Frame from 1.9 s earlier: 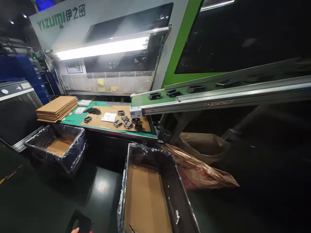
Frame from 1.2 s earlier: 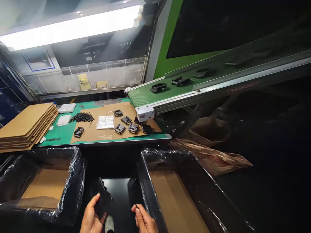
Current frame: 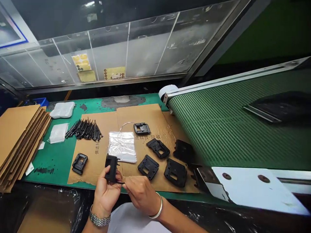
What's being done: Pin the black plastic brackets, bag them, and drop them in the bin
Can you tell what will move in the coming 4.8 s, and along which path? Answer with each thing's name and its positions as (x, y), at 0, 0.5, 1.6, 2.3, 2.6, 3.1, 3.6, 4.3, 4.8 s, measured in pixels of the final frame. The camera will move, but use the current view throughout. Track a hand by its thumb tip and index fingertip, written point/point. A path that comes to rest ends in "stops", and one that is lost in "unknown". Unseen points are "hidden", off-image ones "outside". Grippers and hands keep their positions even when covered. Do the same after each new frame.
black plastic bracket: (111, 169) (118, 162) (118, 165) (126, 183) (121, 189) (115, 179) (120, 160) (118, 172) (120, 175)
thin black pin: (121, 183) (129, 151) (128, 169) (130, 153) (130, 165) (135, 180) (124, 168) (126, 178) (129, 161)
left hand: (111, 168)/(112, 168) (118, 161)/(118, 160) (119, 162)/(119, 158) (125, 169)/(123, 158) (118, 176)/(118, 167) (115, 169)/(118, 163) (115, 149)/(120, 147) (119, 156)/(119, 152) (120, 159)/(116, 150)
right hand: (125, 186)/(127, 193) (135, 153)/(134, 160) (133, 167)/(137, 175) (136, 157)/(139, 166) (136, 165)/(143, 175) (141, 181)/(143, 188) (128, 169)/(131, 171) (128, 181)/(134, 186) (134, 161)/(135, 171)

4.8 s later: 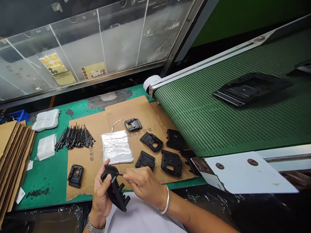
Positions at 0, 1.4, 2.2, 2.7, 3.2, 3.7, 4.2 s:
black plastic bracket: (115, 188) (96, 190) (108, 178) stops
thin black pin: (120, 175) hidden hidden (127, 177) stops
clear plastic bag: hidden hidden (114, 147) (113, 148) (110, 148) (106, 161) (112, 193)
left hand: (110, 174)/(107, 160) (100, 180)/(103, 169) (112, 187)/(115, 189) (102, 162)/(102, 156) (104, 156)/(106, 153) (99, 160)/(102, 162) (101, 175)/(105, 175)

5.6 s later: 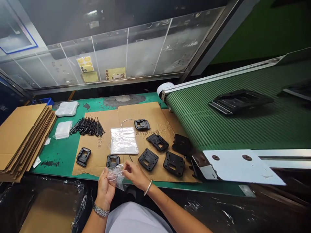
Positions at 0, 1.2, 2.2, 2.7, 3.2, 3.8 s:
black plastic bracket: (113, 162) (114, 170) (108, 158) (105, 158) (81, 165) (75, 168)
clear plastic bag: (116, 176) (99, 158) (110, 159) (110, 167) (82, 165) (79, 169)
left hand: (109, 166)/(109, 169) (93, 158)/(94, 154) (115, 166)/(118, 161) (98, 161)/(96, 155) (79, 162)/(80, 161) (76, 166)/(74, 163)
right hand: (122, 172)/(125, 171) (115, 170)/(115, 173) (116, 162)/(119, 154) (110, 161)/(110, 161) (98, 165)/(100, 164) (95, 161)/(94, 156)

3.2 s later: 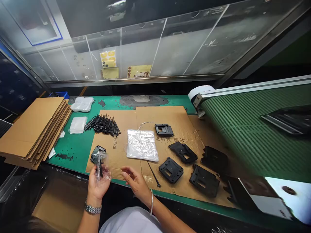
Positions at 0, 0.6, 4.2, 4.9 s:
black plastic bracket: (100, 167) (93, 169) hidden hidden
black plastic bracket: (291, 122) (291, 122) (240, 132) (135, 171)
thin black pin: (154, 174) (154, 174) hidden (159, 168)
left hand: (98, 164)/(100, 164) (94, 167)/(92, 164) unknown
right hand: (122, 173)/(121, 170) (118, 167)/(115, 160) (248, 149)/(248, 126) (165, 180)/(160, 178)

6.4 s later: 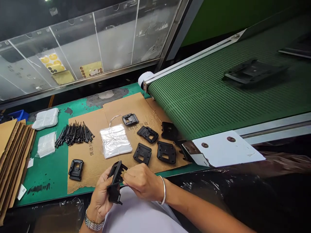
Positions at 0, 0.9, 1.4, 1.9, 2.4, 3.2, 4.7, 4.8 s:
black plastic bracket: (116, 183) (117, 195) (111, 198) (115, 171) (113, 180) (111, 184) (105, 175) (108, 175)
thin black pin: (123, 186) (120, 168) (124, 194) (119, 179) (114, 166) (115, 174) (133, 168) (133, 168)
left hand: (118, 174)/(120, 166) (117, 181)/(112, 169) (102, 172)/(105, 169) (112, 164)/(102, 148) (108, 166)/(108, 155) (106, 172)/(101, 155) (107, 176)/(107, 175) (110, 178)/(110, 177)
right hand: (124, 181)/(130, 186) (128, 169)/(134, 178) (129, 192)/(138, 200) (120, 181)/(125, 179) (120, 167)/(123, 173) (119, 172)/(125, 181) (108, 180)/(103, 169) (112, 172)/(105, 166)

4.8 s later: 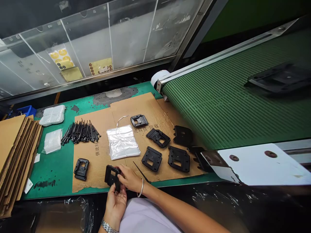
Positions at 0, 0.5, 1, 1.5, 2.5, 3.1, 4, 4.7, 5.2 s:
black plastic bracket: (113, 177) (124, 174) (124, 174) (124, 174) (124, 174) (124, 174) (119, 171) (116, 173) (111, 168)
clear plastic bag: hidden (122, 140) (122, 141) (121, 150) (131, 174) (125, 161) (101, 169) (107, 171) (108, 174)
left hand: (117, 183)/(117, 181) (124, 175)/(122, 173) (114, 153)/(115, 147) (110, 149)/(105, 138) (116, 161)/(119, 165) (117, 162)/(115, 166) (94, 176)/(94, 170) (104, 184)/(106, 178) (114, 185)/(117, 181)
right hand: (119, 177)/(113, 169) (115, 153)/(115, 149) (118, 144)/(117, 147) (111, 143)/(114, 148) (118, 158)/(126, 165) (135, 156)/(139, 157) (127, 181)/(129, 181) (118, 181)/(120, 180) (117, 182)/(117, 172)

